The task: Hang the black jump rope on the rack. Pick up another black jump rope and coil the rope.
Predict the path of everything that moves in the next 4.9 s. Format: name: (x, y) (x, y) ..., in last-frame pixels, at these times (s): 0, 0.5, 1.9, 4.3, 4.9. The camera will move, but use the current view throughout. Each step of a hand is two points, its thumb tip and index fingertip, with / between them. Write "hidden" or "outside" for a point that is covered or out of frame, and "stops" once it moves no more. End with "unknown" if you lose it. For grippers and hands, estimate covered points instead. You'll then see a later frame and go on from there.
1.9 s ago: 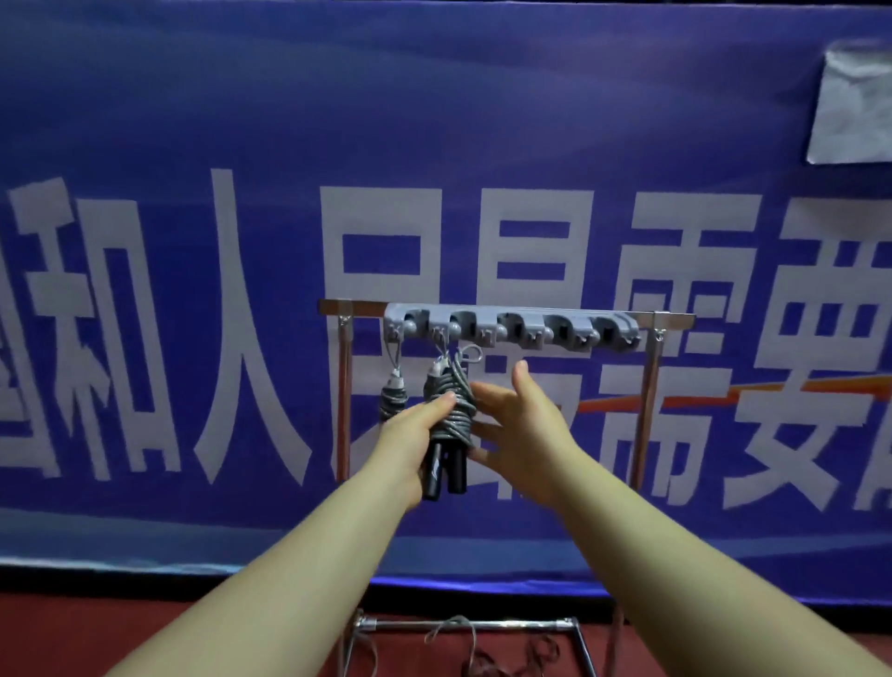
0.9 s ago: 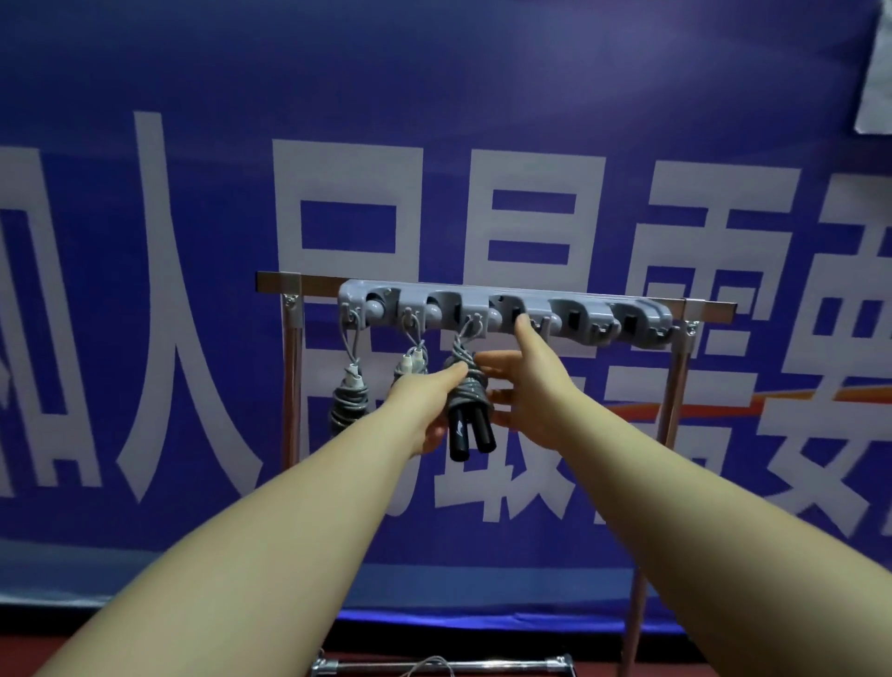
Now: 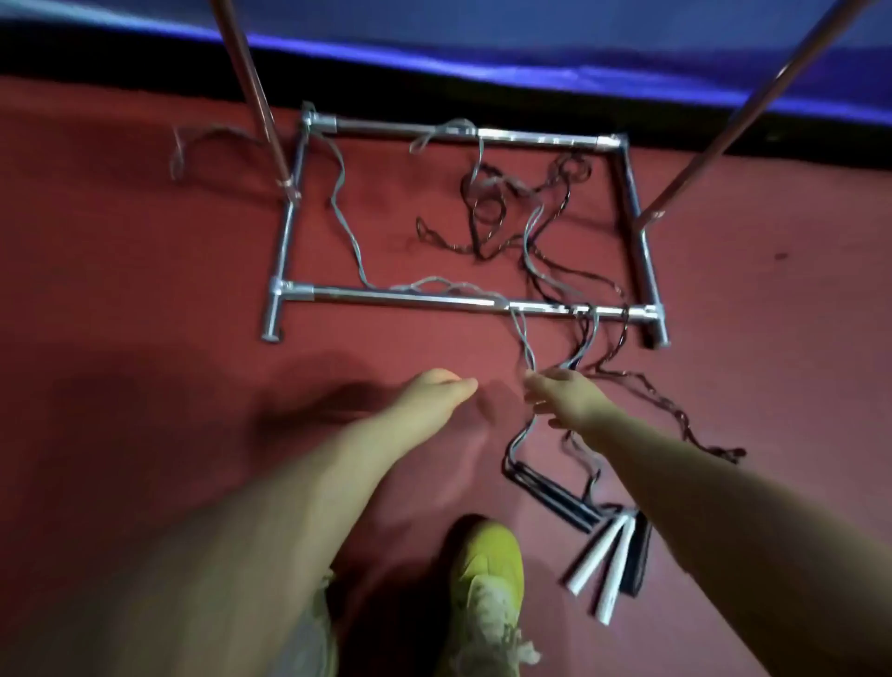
black-handled jump rope with gray cord: (546, 491) (518, 490) hidden hidden hidden
left hand: (474, 382)/(473, 394) (444, 437)/(441, 452) outside unknown
right hand: (522, 373)/(521, 394) (504, 433)/(505, 444) unknown

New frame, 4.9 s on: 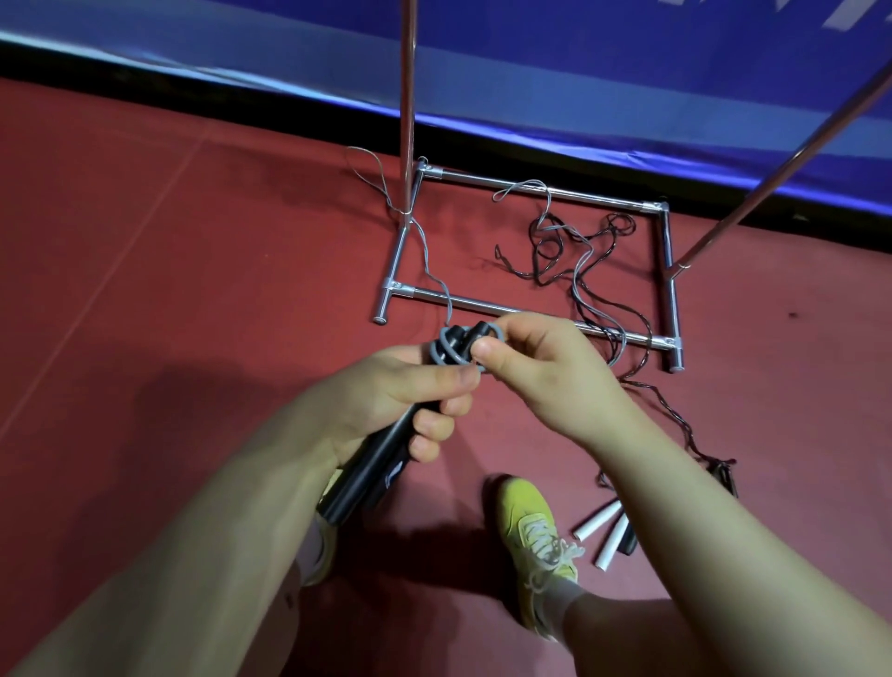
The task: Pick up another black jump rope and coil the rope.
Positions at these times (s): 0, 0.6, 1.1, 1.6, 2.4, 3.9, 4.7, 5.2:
black-handled jump rope with gray cord: (413, 416) (415, 406) (423, 415) (452, 382) (438, 401) (475, 401) (426, 394) (435, 367)
left hand: (482, 381)/(478, 373) (463, 333)/(462, 350) (478, 369)/(480, 378) (485, 380)/(483, 374) (463, 352)/(463, 370) (496, 410)/(493, 423) (443, 341)/(451, 345) (434, 320)/(477, 373)
right hand: (462, 343)/(481, 367) (445, 322)/(467, 387) (452, 350)/(457, 364) (459, 336)/(483, 361) (461, 310)/(471, 386) (462, 368)/(480, 359) (442, 320)/(461, 383) (481, 289)/(496, 356)

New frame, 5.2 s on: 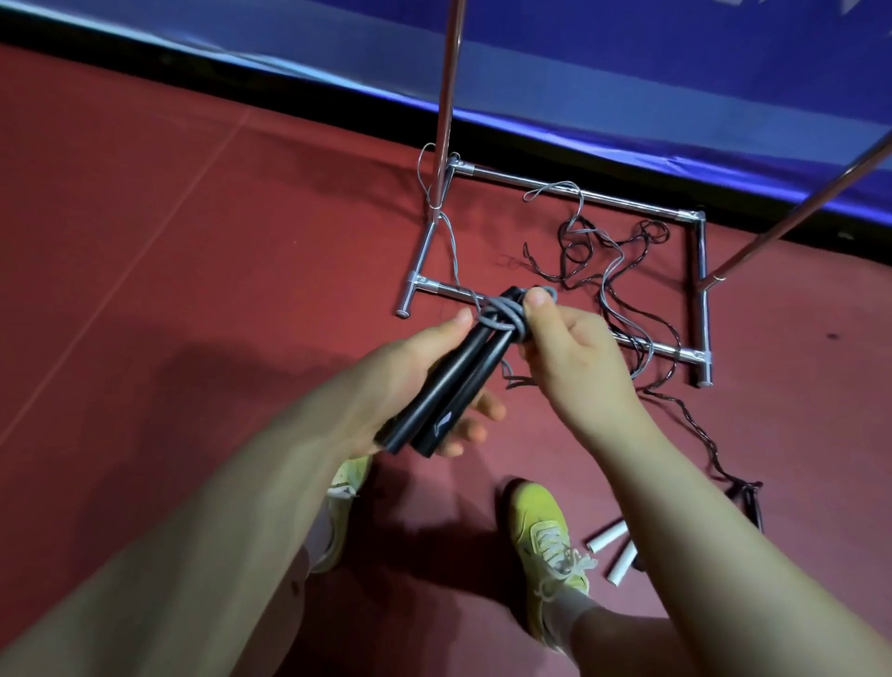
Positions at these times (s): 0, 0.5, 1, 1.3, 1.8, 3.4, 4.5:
black-handled jump rope with gray cord: (471, 360) (467, 345) (469, 374) (490, 360) (477, 368) (510, 352) (483, 323)
left hand: (476, 310)/(514, 370) (476, 347)/(440, 387) (497, 412)/(469, 392) (489, 348)/(496, 395) (479, 323)/(480, 398) (498, 339)/(500, 410) (451, 300)/(524, 401)
right hand: (524, 283)/(535, 353) (488, 300)/(476, 366) (498, 308)/(499, 361) (518, 287)/(509, 334) (507, 311)/(502, 386) (541, 303)/(537, 386) (493, 265)/(482, 314)

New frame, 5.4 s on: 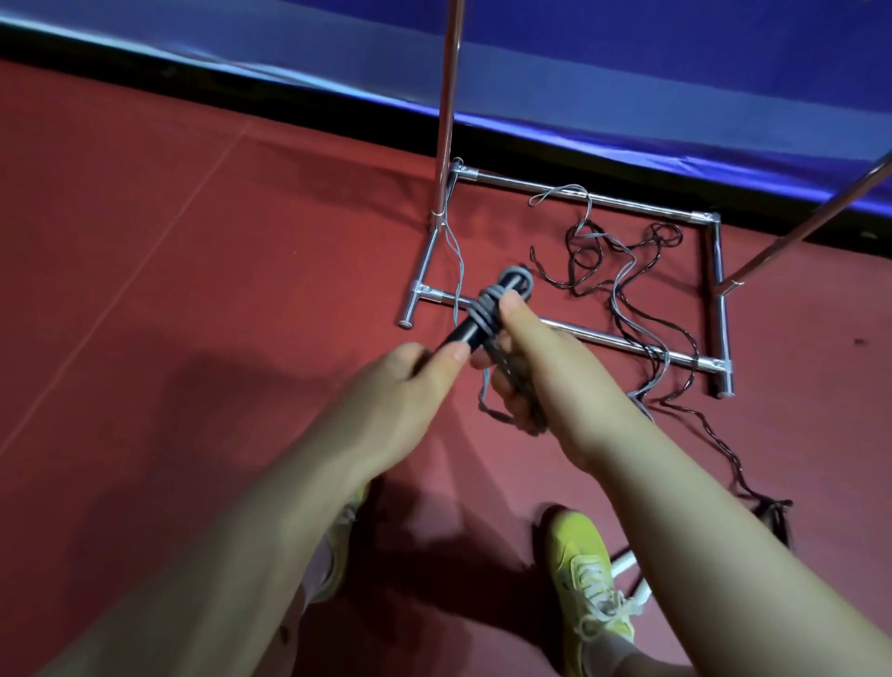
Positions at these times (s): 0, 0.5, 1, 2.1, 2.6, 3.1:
black-handled jump rope with gray cord: (472, 329) (511, 350) (483, 386) (488, 344) (510, 346) (531, 348)
left hand: (469, 330)/(441, 387) (513, 368)/(527, 427) (466, 356)/(481, 446) (471, 354)/(482, 392) unknown
right hand: (495, 293)/(475, 367) (514, 313)/(519, 356) (492, 338)/(518, 425) (486, 285)/(508, 349) unknown

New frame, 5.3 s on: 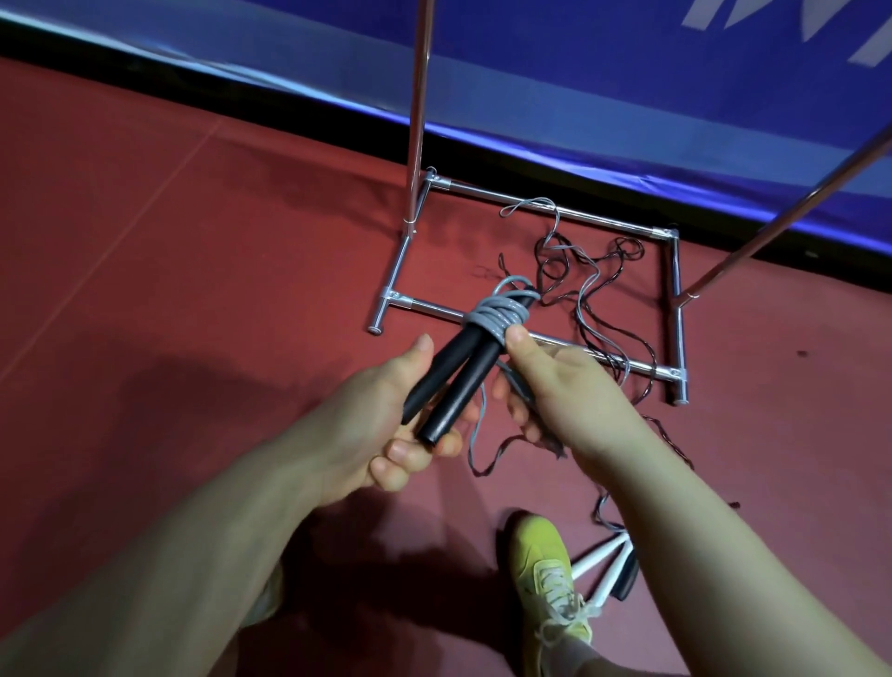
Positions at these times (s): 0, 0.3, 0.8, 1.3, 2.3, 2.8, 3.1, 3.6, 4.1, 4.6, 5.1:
black-handled jump rope with gray cord: (475, 349) (485, 359) (479, 356) (501, 356) (454, 347) (472, 355) (476, 357) (527, 366) (462, 357) (594, 372) hidden
left hand: (436, 333)/(475, 409) (467, 355)/(443, 414) (465, 383)/(444, 375) (450, 339)/(537, 466) (434, 334)/(463, 417) (470, 373)/(445, 391) (460, 379)/(449, 395) (461, 363)/(555, 478) (424, 342)/(458, 433) (572, 415)/(527, 425) unknown
right hand: (504, 324)/(497, 402) (499, 318)/(477, 405) (485, 345)/(482, 383) (518, 356)/(475, 374) (480, 322)/(495, 409) (456, 320)/(461, 387) (463, 318)/(485, 392) (538, 336)/(514, 403) (475, 334)/(482, 416) (598, 291)/(565, 424) unknown

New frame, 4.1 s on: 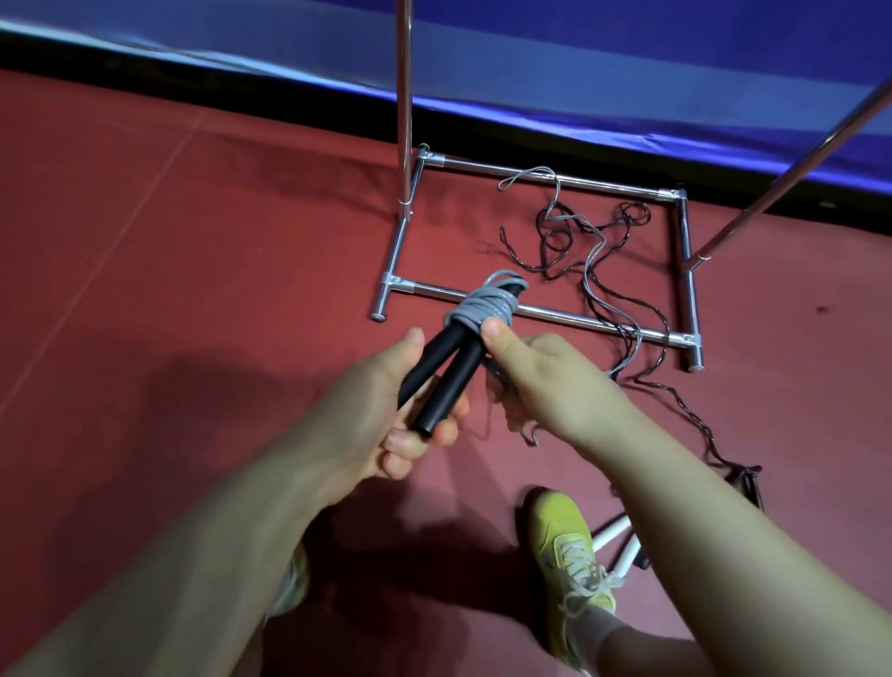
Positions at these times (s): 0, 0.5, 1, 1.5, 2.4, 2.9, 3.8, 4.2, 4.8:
black-handled jump rope with gray cord: (467, 338) (611, 344) hidden hidden hidden hidden hidden hidden hidden
left hand: (426, 325)/(468, 417) (589, 393)/(540, 406) unknown
right hand: (479, 313)/(492, 398) (612, 253)/(581, 403) unknown

